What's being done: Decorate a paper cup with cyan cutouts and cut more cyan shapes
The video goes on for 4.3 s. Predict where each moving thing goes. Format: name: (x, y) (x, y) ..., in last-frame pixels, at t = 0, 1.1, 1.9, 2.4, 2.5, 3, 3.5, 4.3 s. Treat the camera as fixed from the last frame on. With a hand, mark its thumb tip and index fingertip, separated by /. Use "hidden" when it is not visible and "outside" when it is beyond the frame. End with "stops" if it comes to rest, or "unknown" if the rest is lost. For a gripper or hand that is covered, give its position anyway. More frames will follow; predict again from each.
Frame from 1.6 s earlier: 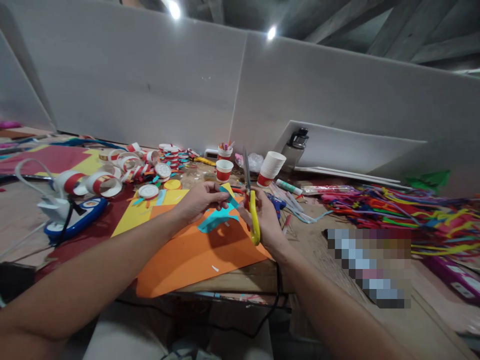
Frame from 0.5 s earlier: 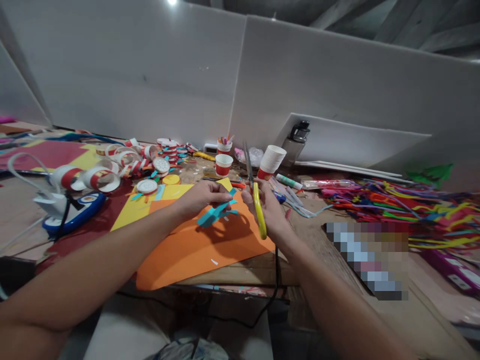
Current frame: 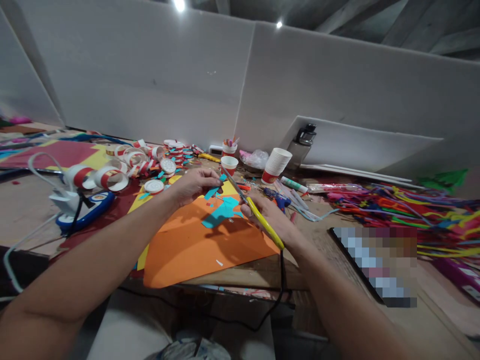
yellow-handled scissors: (248, 201) (255, 193) (270, 186) (263, 187) (258, 190) (254, 193) (243, 202) (254, 191)
small cyan paper cutout: (215, 187) (219, 194) (240, 197) (238, 202) (238, 202) (228, 195) (215, 184) (220, 194)
left hand: (224, 183)/(219, 185) (229, 190)/(222, 194) (240, 196)/(237, 200) (245, 198)/(243, 201) (243, 200)/(240, 202) (235, 192)/(232, 194) (222, 177)/(220, 181) (231, 188)/(224, 193)
right hand: (239, 208)/(242, 212) (242, 199)/(245, 199) (252, 192)/(263, 184) (246, 198)/(256, 185) (242, 201)/(252, 186) (242, 196)/(245, 189) (235, 208)/(240, 213) (240, 198)/(243, 191)

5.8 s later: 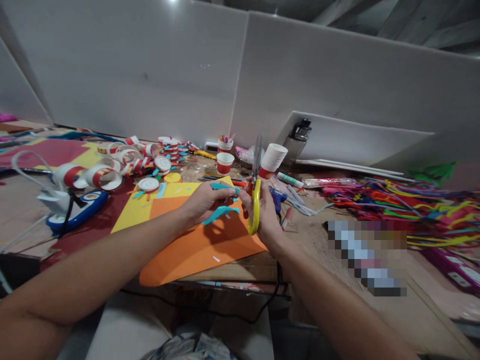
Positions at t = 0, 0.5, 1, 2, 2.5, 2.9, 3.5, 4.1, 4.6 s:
yellow-handled scissors: (255, 183) (237, 196) (236, 196) (240, 191) (261, 183) (249, 189) (241, 201) (242, 199) (248, 183)
small cyan paper cutout: (224, 187) (211, 171) (211, 172) (227, 202) (238, 203) (225, 189) (215, 184) (212, 187) (229, 199)
left hand: (237, 192)/(232, 192) (218, 174)/(217, 172) (218, 175)/(220, 174) unknown
right hand: (240, 188)/(247, 181) (226, 204)/(227, 198) (226, 204)/(231, 205) (227, 200)/(233, 185) (243, 187)/(251, 181) (236, 193)/(239, 190) (231, 207)/(233, 207) (231, 204)/(238, 207) (233, 194)/(241, 179)

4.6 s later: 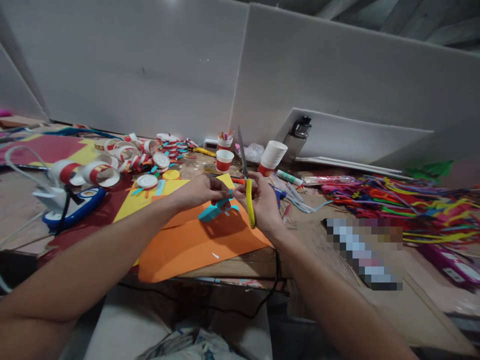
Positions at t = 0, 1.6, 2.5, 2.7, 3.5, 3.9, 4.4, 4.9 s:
yellow-handled scissors: (247, 180) (240, 189) (245, 187) (251, 185) (255, 184) (258, 183) stops
small cyan paper cutout: (228, 196) (221, 167) (222, 173) (223, 177) (235, 198) (233, 201) (233, 199) (239, 198)
left hand: (233, 195)/(229, 200) (221, 171)/(222, 172) (222, 176)/(223, 176) (226, 178)/(225, 181) (240, 197)/(235, 201) (239, 193)/(237, 201) (236, 193)/(231, 199) (240, 195)/(240, 199)
right hand: (233, 191)/(241, 176) (229, 194)/(230, 193) (235, 192)/(235, 187) (237, 189)/(240, 183) (235, 192)/(244, 180) (237, 190)/(246, 182) stops

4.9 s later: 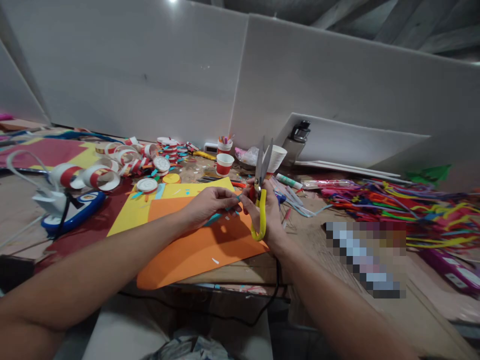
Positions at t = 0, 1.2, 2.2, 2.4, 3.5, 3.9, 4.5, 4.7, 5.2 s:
yellow-handled scissors: (260, 188) (241, 199) (241, 199) (241, 199) (241, 196) (237, 194) stops
small cyan paper cutout: (239, 202) (218, 177) (220, 177) (220, 177) (217, 171) (222, 171) stops
left hand: (240, 199)/(240, 204) (218, 179)/(218, 181) (221, 180)/(220, 182) (221, 180)/(221, 181) (217, 173)/(216, 173) (222, 174)/(218, 174) stops
right hand: (239, 194)/(249, 185) (232, 204)/(238, 209) (231, 204)/(237, 209) (230, 205)/(239, 210) (232, 201)/(238, 210) (226, 197)/(228, 200) (225, 197)/(229, 204) (224, 195)/(230, 205) (224, 196)/(226, 202)

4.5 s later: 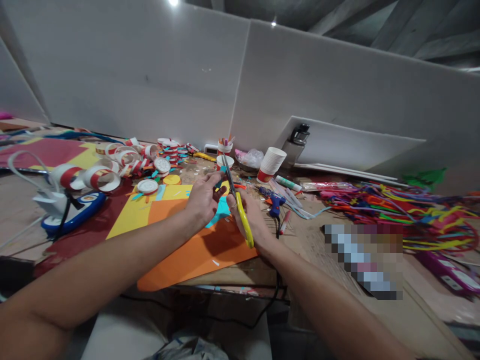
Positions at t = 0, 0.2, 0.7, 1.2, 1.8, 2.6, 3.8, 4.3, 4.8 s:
right hand: (225, 199)/(230, 206) (225, 197)/(230, 206) (224, 198)/(227, 204) (225, 199)/(224, 199) (223, 198)/(223, 199) (224, 199)/(224, 196) (231, 199)/(237, 207) stops

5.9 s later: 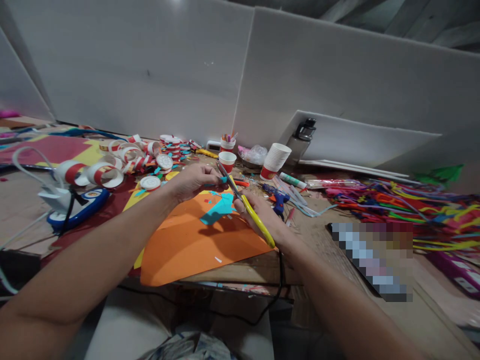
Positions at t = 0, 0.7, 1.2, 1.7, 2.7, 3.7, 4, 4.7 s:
yellow-handled scissors: (242, 198) (241, 200) (241, 200) (246, 193) hidden (268, 184) stops
small cyan paper cutout: (224, 180) (223, 182) (222, 182) (225, 171) (233, 180) (243, 191) stops
left hand: (224, 181)/(220, 183) (223, 185)/(218, 186) (222, 185)/(216, 185) (226, 173)/(226, 173) (234, 180)/(233, 183) (247, 194)/(243, 199) stops

